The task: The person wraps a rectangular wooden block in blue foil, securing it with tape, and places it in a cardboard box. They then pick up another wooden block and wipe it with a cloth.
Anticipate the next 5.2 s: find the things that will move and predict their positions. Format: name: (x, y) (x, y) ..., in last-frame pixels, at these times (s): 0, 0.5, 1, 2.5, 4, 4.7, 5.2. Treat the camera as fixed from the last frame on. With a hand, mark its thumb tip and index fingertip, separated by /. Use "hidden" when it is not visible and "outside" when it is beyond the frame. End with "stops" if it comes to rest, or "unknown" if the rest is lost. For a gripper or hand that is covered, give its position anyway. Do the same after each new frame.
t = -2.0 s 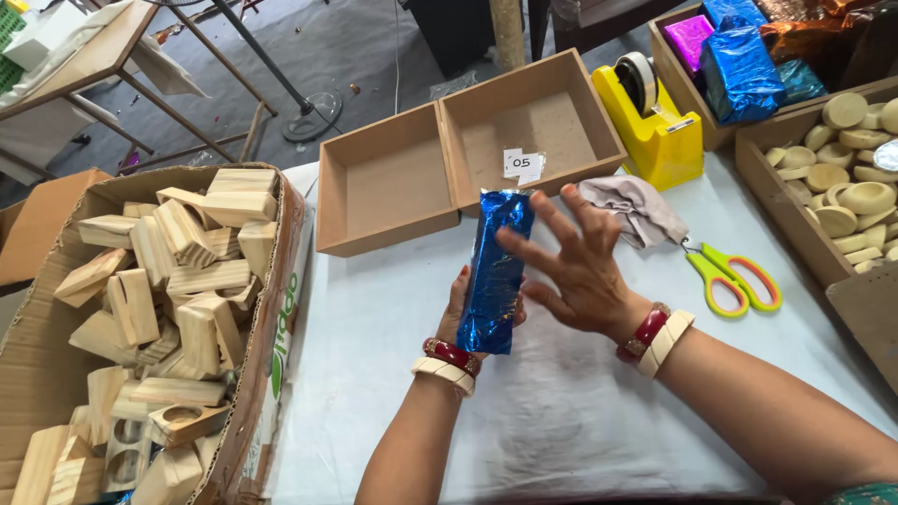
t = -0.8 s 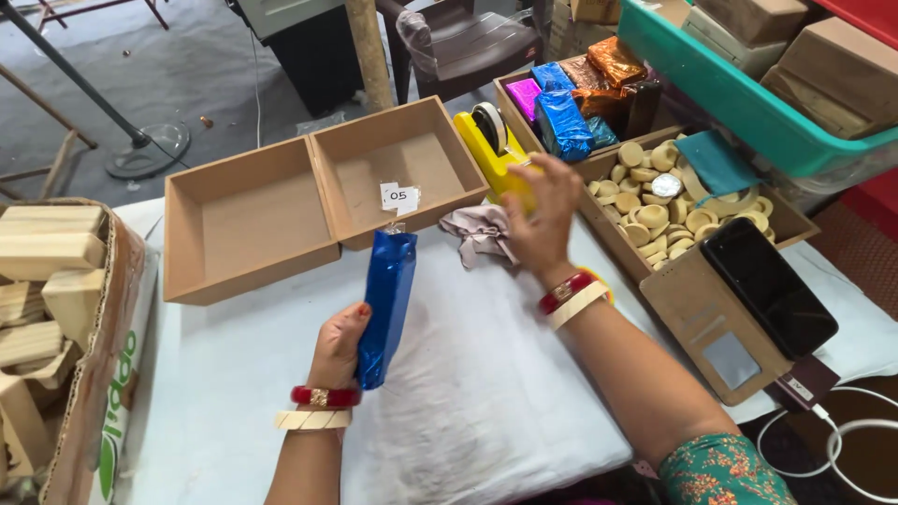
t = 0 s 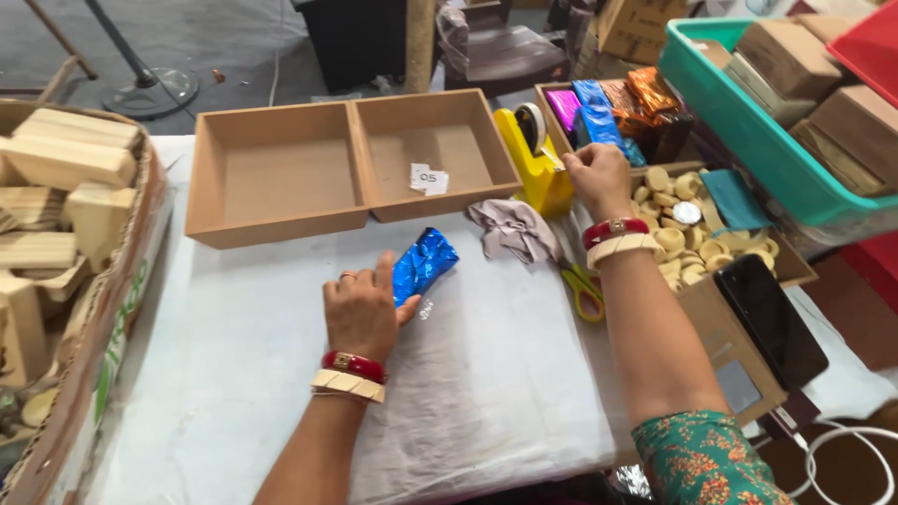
wooden block wrapped in blue foil: (418, 269) (418, 264) (420, 265) (419, 259) (423, 265) (422, 259) (445, 250)
left hand: (418, 297)/(382, 260) (418, 297)/(392, 278) (418, 296)/(391, 273) (420, 292)/(390, 271) (424, 306)/(394, 269) (429, 277)/(389, 270) (439, 280)/(424, 260)
right hand: (562, 156)/(567, 156) (557, 157)/(564, 158) (564, 157)/(577, 168) (434, 277)/(436, 289) (423, 281)/(431, 296) (447, 271)/(435, 282) (451, 272)/(436, 254)

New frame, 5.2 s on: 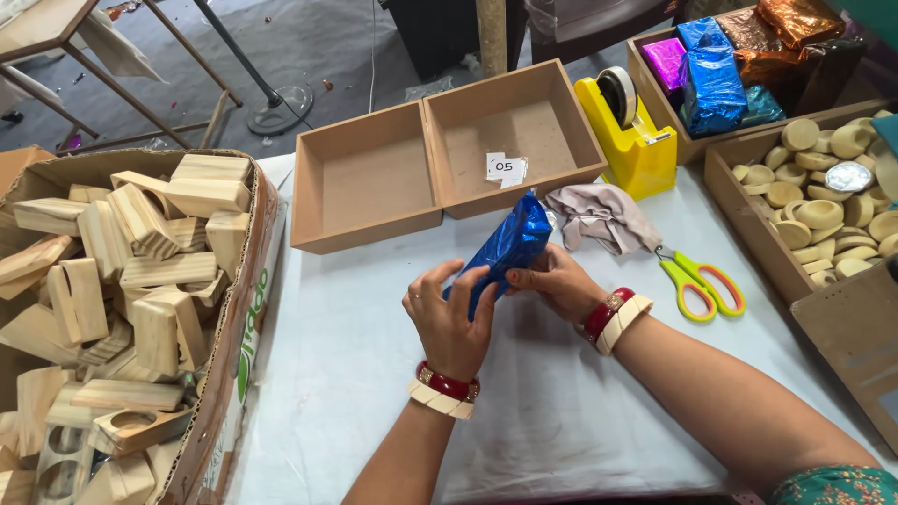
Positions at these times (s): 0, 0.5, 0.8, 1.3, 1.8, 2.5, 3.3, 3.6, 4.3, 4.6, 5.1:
wooden block wrapped in blue foil: (505, 252) (508, 254) (509, 251) (501, 302) (486, 297) (486, 296) (478, 297) (486, 302) (469, 283) stops
left hand: (496, 286)/(478, 269) (495, 287)/(492, 266) (494, 289)/(488, 254) (478, 282)/(467, 255) (493, 292)/(434, 243) (504, 307)/(453, 249) (487, 305)/(458, 257) (503, 315)/(473, 259) (487, 300)/(458, 253) (480, 293)/(451, 251) (478, 290)/(456, 256)
right hand: (514, 274)/(502, 254) (510, 283)/(501, 263) (513, 273)/(505, 254) (518, 278)/(496, 289) (499, 295)/(490, 259) (524, 288)/(505, 269) (499, 294)/(495, 285) (507, 275)/(505, 267) (501, 283)/(493, 270) (497, 287)/(493, 246) (488, 282)/(499, 274)

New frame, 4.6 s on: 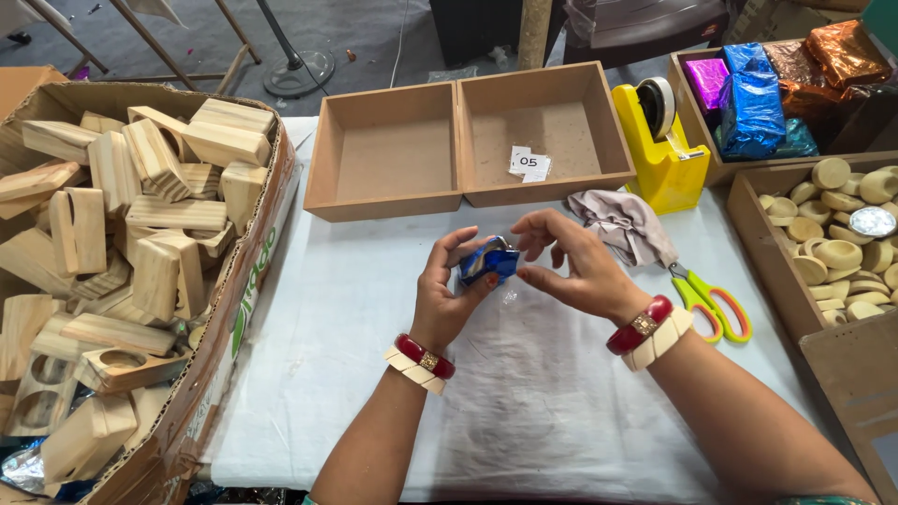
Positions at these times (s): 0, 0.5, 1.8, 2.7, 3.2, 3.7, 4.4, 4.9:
left hand: (498, 279)/(474, 233) (497, 276)/(479, 238) (477, 269)/(455, 254) (502, 279)/(483, 259) (504, 277)/(480, 259) (500, 275)/(477, 258) (499, 275)/(485, 251) (508, 280)/(492, 253)
right hand: (518, 274)/(519, 233) (506, 270)/(519, 263) (507, 280)/(502, 273) (515, 269)/(525, 263) (512, 263)/(528, 269) (513, 274)/(519, 254) (521, 264)/(531, 255) (532, 277)/(536, 265)

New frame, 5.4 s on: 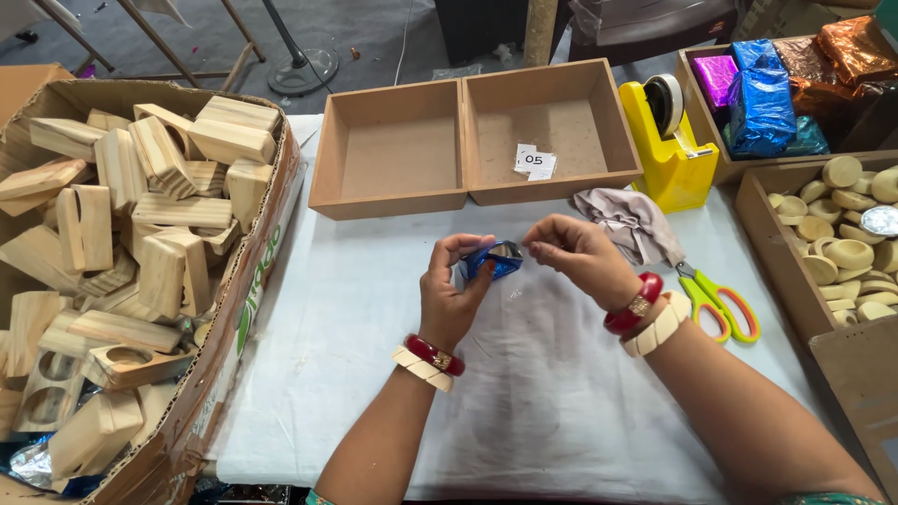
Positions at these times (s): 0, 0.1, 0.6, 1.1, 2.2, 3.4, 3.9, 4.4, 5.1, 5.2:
wooden block wrapped in blue foil: (492, 262) (491, 262) (488, 266) (486, 265) (499, 252) (490, 251) (517, 298) (524, 327) stops
left hand: (490, 261)/(475, 239) (491, 264)/(475, 240) (497, 268)/(478, 242) (473, 271)/(469, 239) (497, 260)/(490, 261) (493, 271)/(492, 263) (495, 284)/(496, 277) (507, 289)/(500, 265) (533, 338)/(531, 291) (534, 332)/(529, 293)
right hand: (533, 249)/(527, 244) (523, 257)/(520, 251) (509, 269)/(505, 234) (505, 272)/(502, 255) (515, 257)/(524, 246) (511, 271)/(508, 258) (521, 284)/(520, 277) (524, 290)/(529, 278) (547, 305)/(548, 297) (549, 303)/(549, 295)

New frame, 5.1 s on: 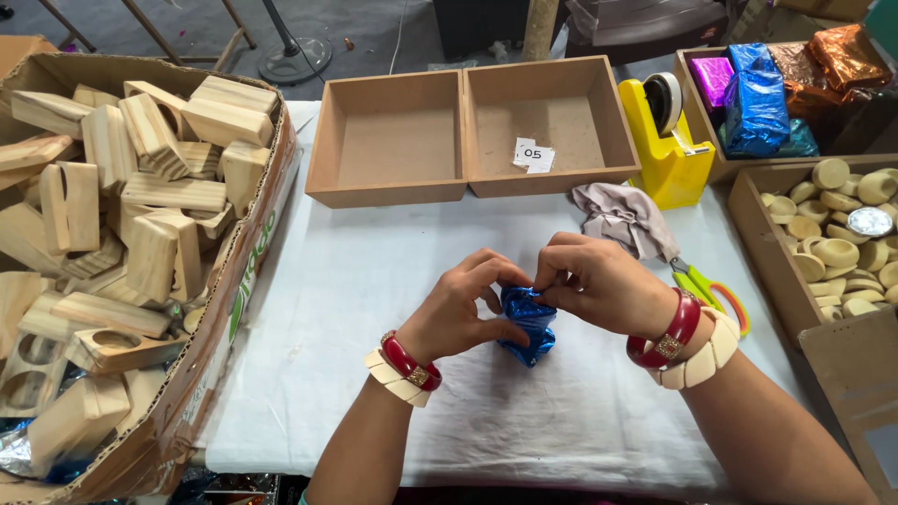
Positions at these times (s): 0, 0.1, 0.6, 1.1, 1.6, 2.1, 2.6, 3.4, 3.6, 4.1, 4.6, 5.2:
wooden block wrapped in blue foil: (526, 323) (525, 322) (524, 321) (522, 319) (512, 298) (465, 278) (497, 288) (486, 289) (482, 291) (484, 296) (485, 295) (479, 269)
left hand: (529, 331)/(528, 284) (530, 325)/(526, 286) (528, 322)/(516, 303) (524, 322)/(514, 298) (506, 295)/(497, 264) (443, 238)/(452, 223) (464, 261)/(455, 235) (476, 269)/(462, 247) (474, 271)/(460, 249) (479, 278)/(464, 254) (490, 290)/(474, 266) (489, 280)/(477, 266)
right hand: (543, 298)/(545, 290) (545, 296)/(545, 288) (553, 300)/(542, 302) (558, 296)/(532, 303) (575, 250)/(552, 240) (661, 151)/(663, 129) (693, 140)/(701, 125) (691, 100)/(707, 115) (682, 139)/(684, 142) (674, 160)/(682, 164) (644, 203)/(668, 196) (508, 253)/(527, 239)

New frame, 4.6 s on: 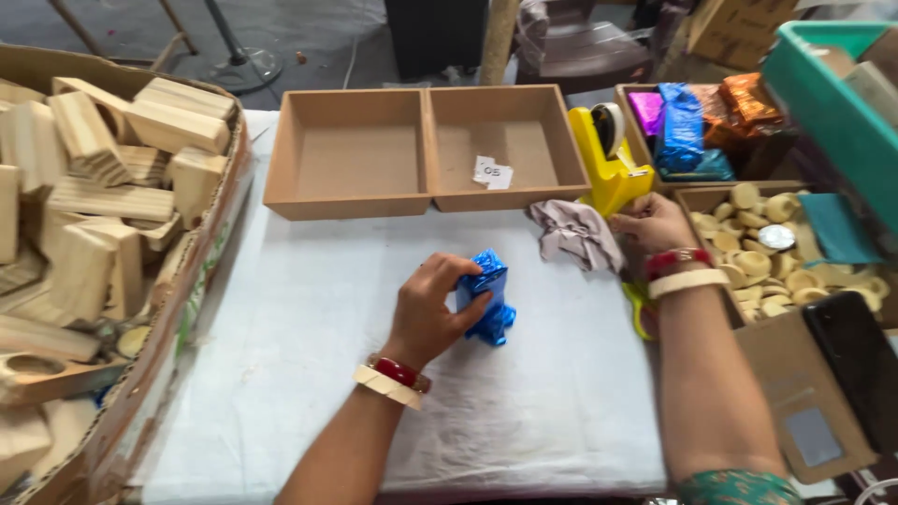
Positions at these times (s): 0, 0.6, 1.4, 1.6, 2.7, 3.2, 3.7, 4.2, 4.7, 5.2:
wooden block wrapped in blue foil: (485, 297) (478, 273) (479, 270) (479, 270) (466, 270) (460, 246) (488, 260) (471, 271) (474, 271) (477, 278)
left hand: (489, 292)/(475, 269) (486, 284)/(477, 269) (489, 283)/(478, 270) (489, 283)/(478, 270) (472, 273)/(471, 240) (433, 248)/(399, 215) (490, 292)/(468, 239) (479, 291)/(454, 231) (485, 287)/(457, 232) (471, 280)/(469, 244)
right hand: (611, 220)/(631, 214) (508, 256)/(525, 243) (500, 264)/(510, 257) (498, 265)/(512, 260) (478, 260)/(493, 241) (483, 276)/(482, 234) (495, 267)/(503, 207) (491, 274)/(480, 224) (512, 262)/(517, 254) (500, 285)/(500, 269)

